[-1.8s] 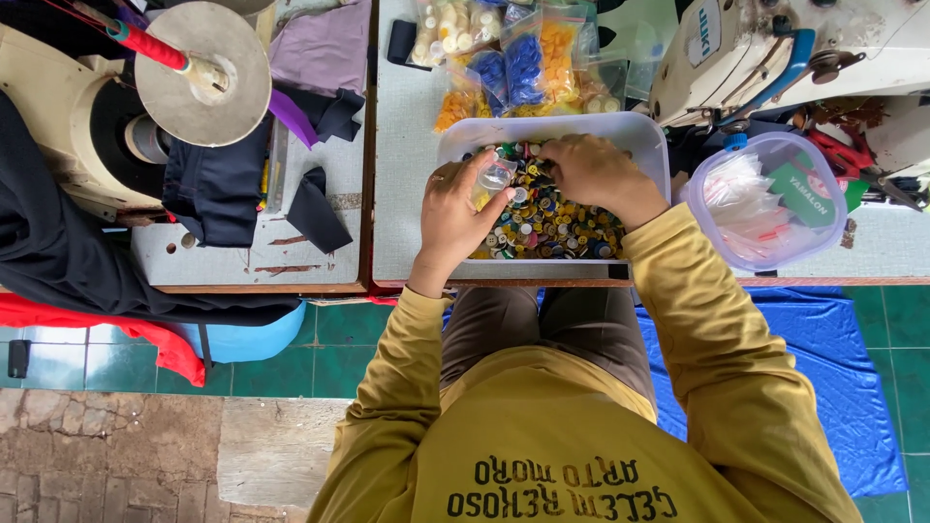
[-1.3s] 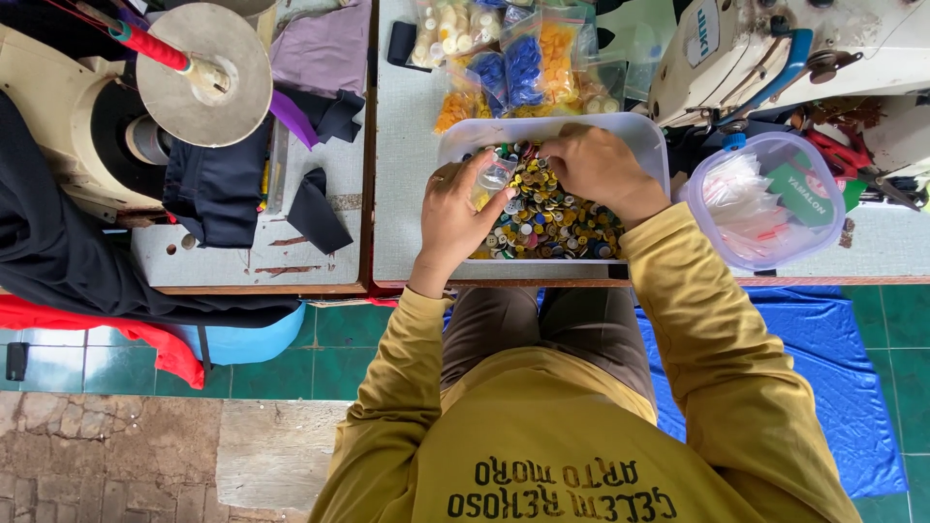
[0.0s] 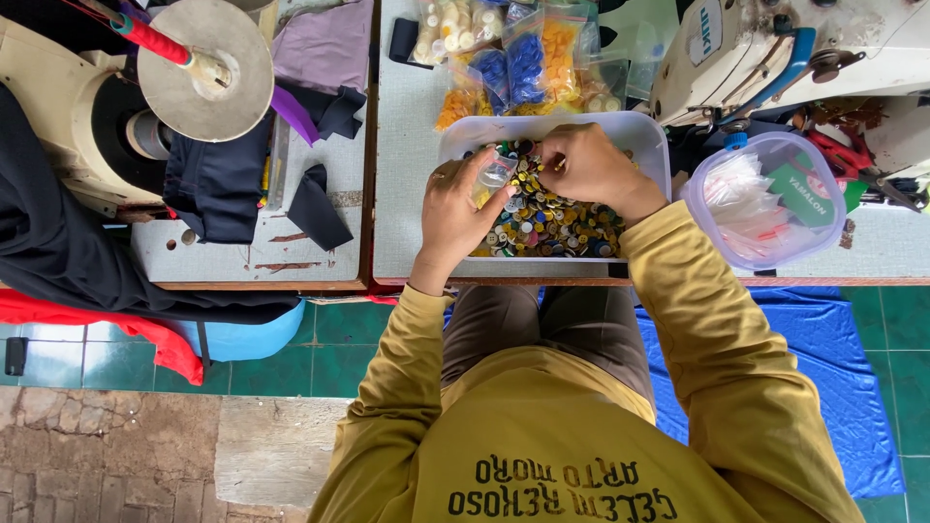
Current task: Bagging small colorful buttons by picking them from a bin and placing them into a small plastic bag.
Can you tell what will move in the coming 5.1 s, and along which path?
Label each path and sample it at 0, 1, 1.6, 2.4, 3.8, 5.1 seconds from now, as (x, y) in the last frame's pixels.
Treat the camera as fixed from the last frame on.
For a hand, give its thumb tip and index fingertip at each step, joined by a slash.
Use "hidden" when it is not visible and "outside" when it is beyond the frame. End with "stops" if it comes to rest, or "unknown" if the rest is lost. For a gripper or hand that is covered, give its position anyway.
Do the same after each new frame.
right hand: (539, 166)/(543, 170) (525, 180)/(528, 176) (520, 132)/(506, 132) (528, 160)/(519, 162) (541, 149)/(528, 156) (539, 177)/(537, 175)

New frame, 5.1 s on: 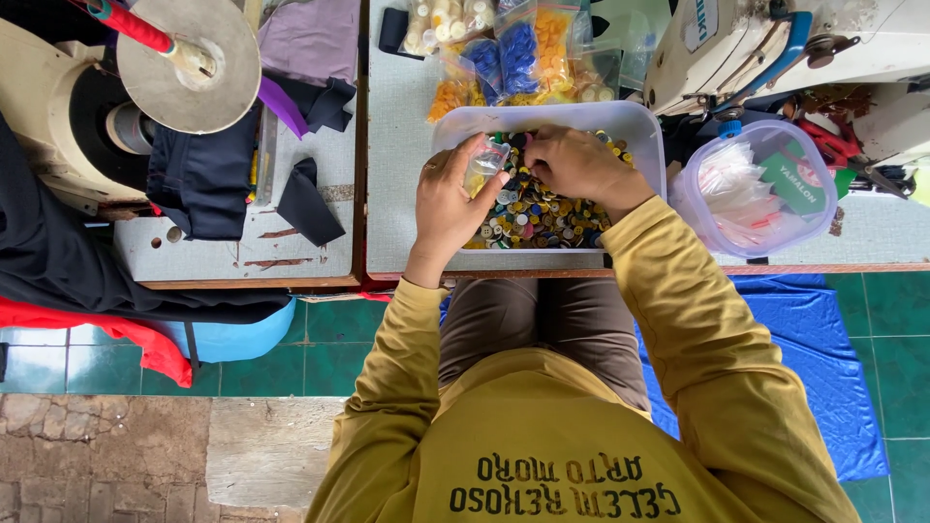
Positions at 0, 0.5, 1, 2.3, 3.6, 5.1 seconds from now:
right hand: (532, 169)/(530, 167) (541, 150)/(534, 153) (559, 182)/(567, 182) (549, 166)/(548, 169) (529, 183)/(516, 190) (497, 164)/(486, 165)

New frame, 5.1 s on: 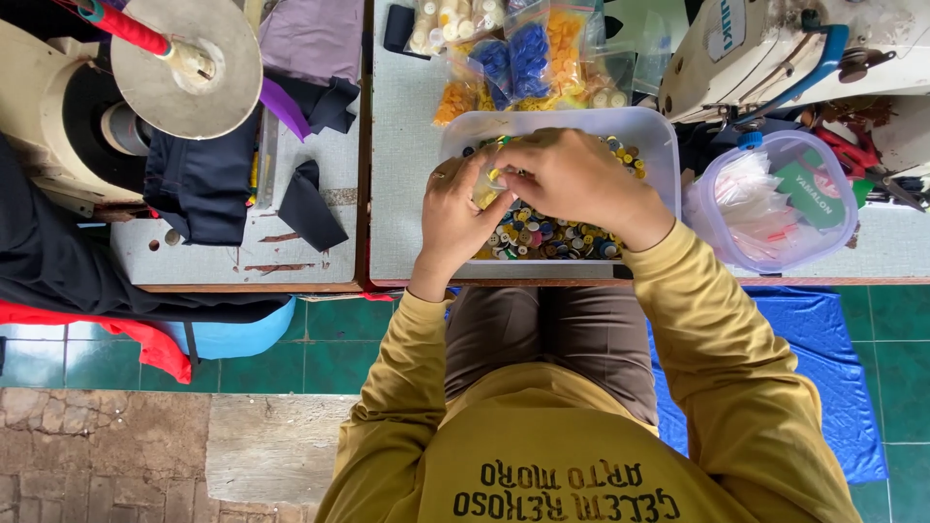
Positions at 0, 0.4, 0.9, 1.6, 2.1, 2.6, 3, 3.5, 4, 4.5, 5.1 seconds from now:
small yellow button: hidden hidden hidden hidden hidden (538, 164) (499, 166) hidden hidden hidden hidden
left hand: (511, 192)/(492, 152) (507, 181)/(480, 140) (502, 177)/(474, 135) (513, 183)/(489, 143) stops
right hand: (507, 175)/(495, 175) (521, 159)/(512, 159) (532, 135)/(522, 133) (540, 181)/(521, 173) (543, 169)/(534, 169) (542, 161)/(536, 157) (514, 147)/(496, 139) (540, 179)/(528, 175) (546, 150)/(540, 151) (543, 180)/(529, 179) (544, 148)/(529, 152)

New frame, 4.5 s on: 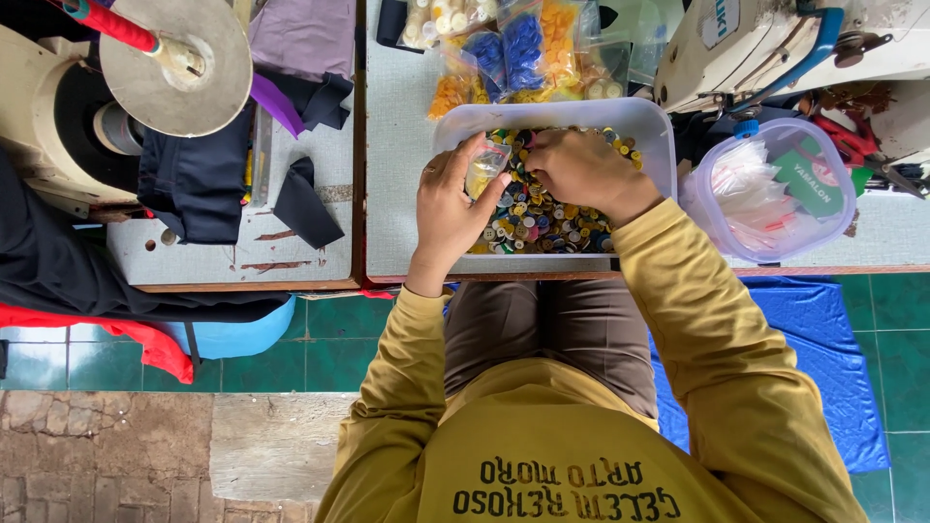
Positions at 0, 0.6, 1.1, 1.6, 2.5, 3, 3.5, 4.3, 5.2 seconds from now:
right hand: (539, 172)/(526, 172) (540, 139)/(525, 144) (508, 158)/(503, 169) (544, 130)/(528, 135) (550, 159)/(554, 157) (554, 166)/(542, 161) (542, 167)/(546, 164) (556, 172)/(543, 179) (572, 174)/(569, 176)

